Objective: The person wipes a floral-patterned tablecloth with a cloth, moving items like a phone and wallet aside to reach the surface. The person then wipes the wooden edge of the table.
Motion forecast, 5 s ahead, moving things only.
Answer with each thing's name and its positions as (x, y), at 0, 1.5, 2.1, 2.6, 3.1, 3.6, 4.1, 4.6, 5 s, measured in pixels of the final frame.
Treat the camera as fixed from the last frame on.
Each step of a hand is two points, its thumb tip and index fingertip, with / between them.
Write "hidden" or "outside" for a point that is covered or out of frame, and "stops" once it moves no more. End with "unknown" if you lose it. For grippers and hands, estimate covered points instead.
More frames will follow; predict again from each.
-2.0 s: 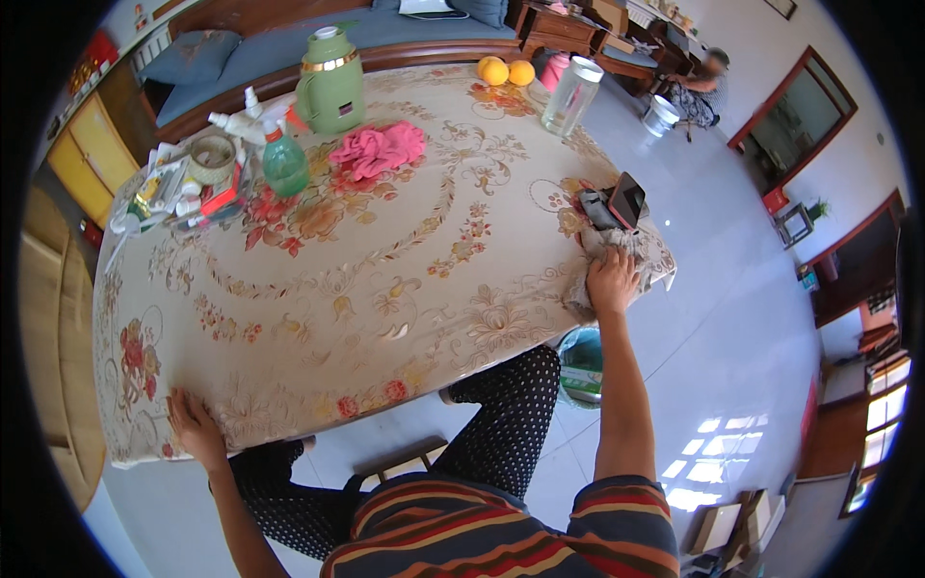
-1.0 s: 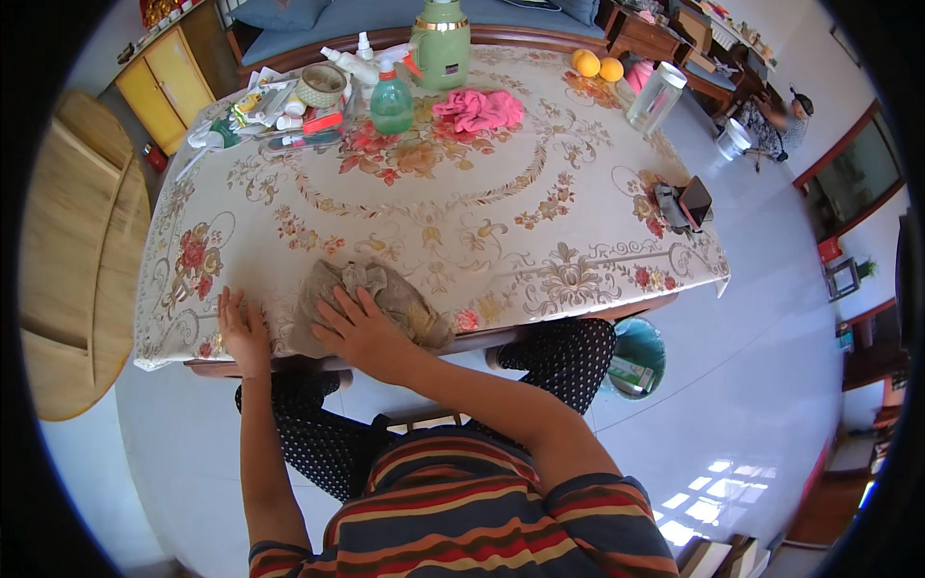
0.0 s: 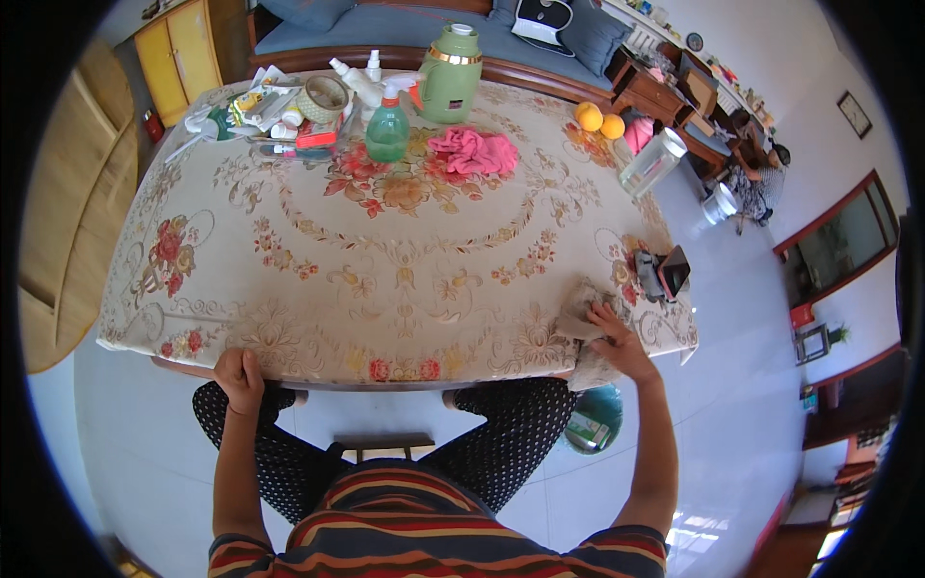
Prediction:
grey-beige wiping cloth: (590, 332) (337, 312) (315, 331) (157, 317) (137, 319) (220, 276) (413, 321) (256, 215) (201, 189)
left hand: (248, 350)/(248, 362) (382, 305)/(350, 259) (324, 370)/(338, 336) (163, 358)/(152, 307) (126, 336)/(131, 297) (261, 297)/(254, 258) (453, 355)/(471, 322) (290, 206)/(283, 179) (229, 164)/(220, 150)
right hand: (590, 349)/(586, 315) (557, 303)/(556, 285) (548, 297)/(542, 289) (551, 306)/(545, 294) (535, 311)/(534, 298) (530, 309)/(526, 299) (530, 311)/(524, 301) (531, 325)/(527, 311) (553, 334)/(554, 318)

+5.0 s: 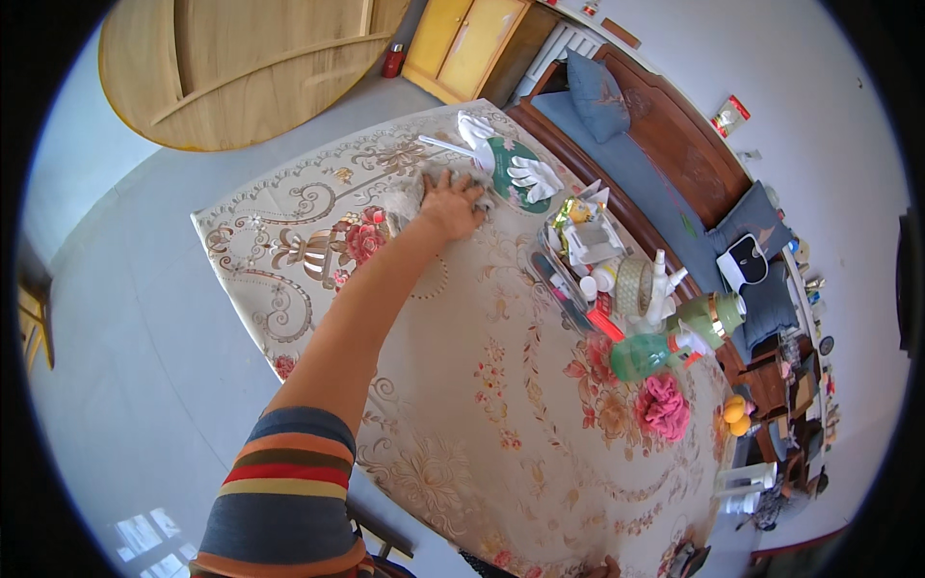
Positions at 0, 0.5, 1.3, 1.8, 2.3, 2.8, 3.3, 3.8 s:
grey-beige wiping cloth: (431, 202) (273, 190) (418, 374) (547, 521) (375, 333) (371, 358) (373, 356) (375, 348)
left hand: (480, 215)/(478, 188) (315, 175)/(305, 151) (461, 410)/(467, 368) (553, 543)/(582, 521) (411, 368)/(418, 320) (388, 380)/(403, 337) (392, 373)/(401, 325) (383, 361)/(391, 332)

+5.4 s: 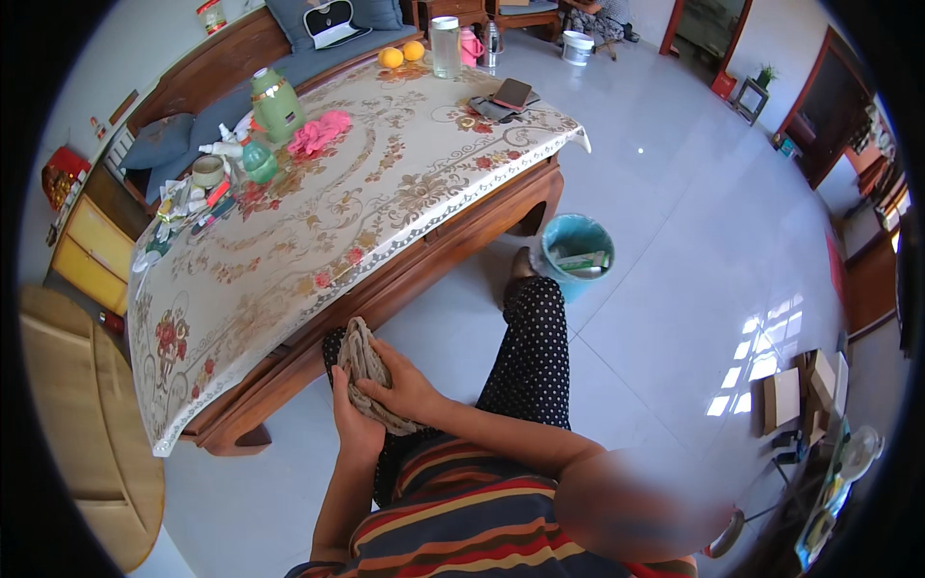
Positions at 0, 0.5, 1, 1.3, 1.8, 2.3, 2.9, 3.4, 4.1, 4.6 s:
grey-beige wiping cloth: (373, 379) (422, 342) (549, 263) (518, 253) (510, 200) (507, 196) (457, 244) (563, 181) (556, 192) (538, 236)
left hand: (330, 369)/(359, 346) (414, 330)/(423, 315) (438, 227)/(454, 189) (423, 214)/(438, 187) (380, 198)/(378, 188) (388, 208)/(383, 204) (394, 210)/(393, 203) (395, 213)/(394, 207) (376, 225)/(376, 213) (386, 220)/(386, 206)
right hand: (359, 384)/(373, 338) (428, 322)/(428, 312) (575, 248)/(563, 235) (538, 239)/(530, 237) (499, 209)/(509, 200) (506, 206)/(504, 198) (448, 249)/(446, 244) (554, 177)/(565, 170) (562, 195)/(570, 185) (545, 233)/(551, 229)

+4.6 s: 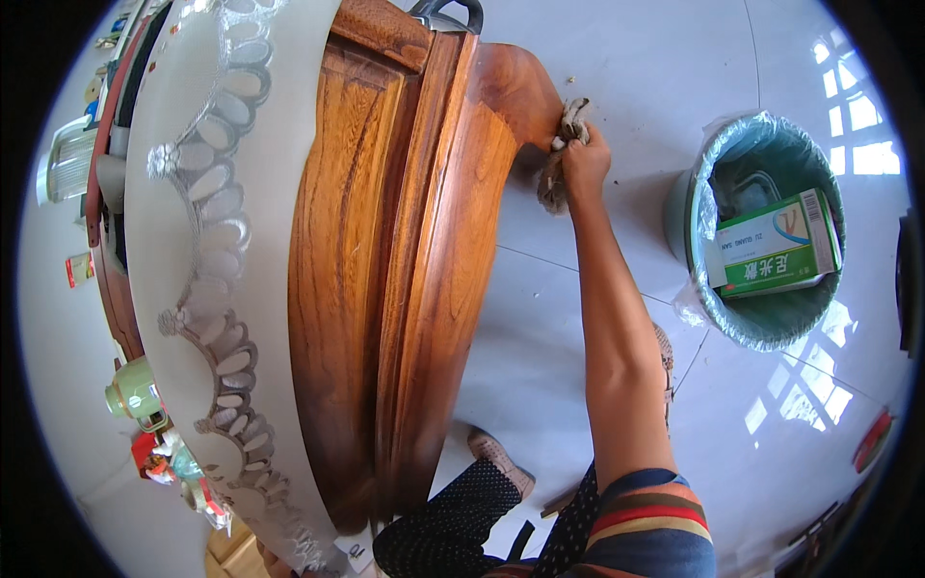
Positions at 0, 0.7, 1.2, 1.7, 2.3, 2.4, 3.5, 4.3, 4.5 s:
grey-beige wiping cloth: (562, 153) (427, 324) (443, 164) (412, 361) (410, 288) (408, 375) (428, 455) (431, 443) (438, 443)
right hand: (572, 139)/(577, 118) (451, 359)/(420, 340) (462, 199)/(445, 160) (426, 401)/(387, 389) (421, 329)/(391, 310) (413, 426)/(391, 408) (411, 485)/(394, 469) (415, 474)/(397, 459) (408, 480)/(395, 466)

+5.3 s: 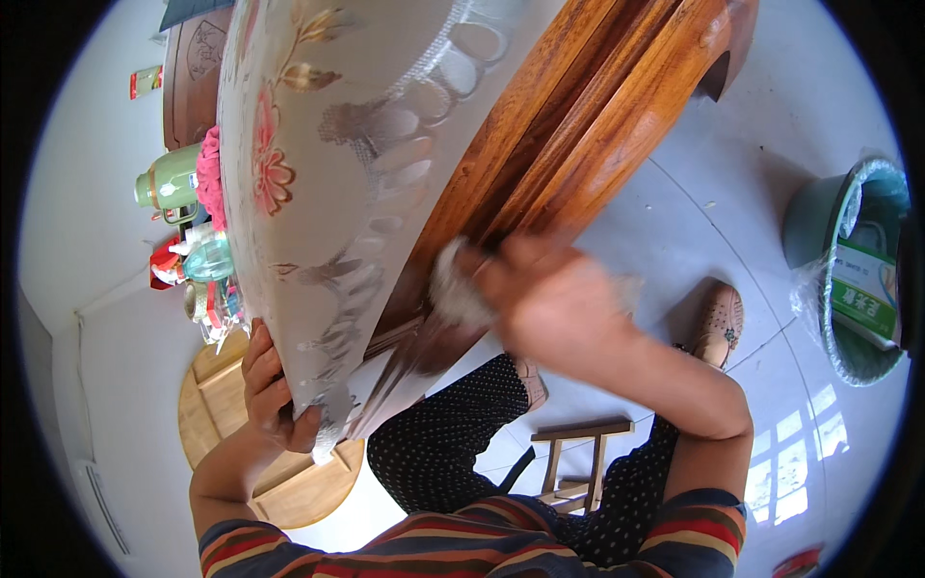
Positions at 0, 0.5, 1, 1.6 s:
grey-beige wiping cloth: (484, 282) outside (730, 8) (729, 12)

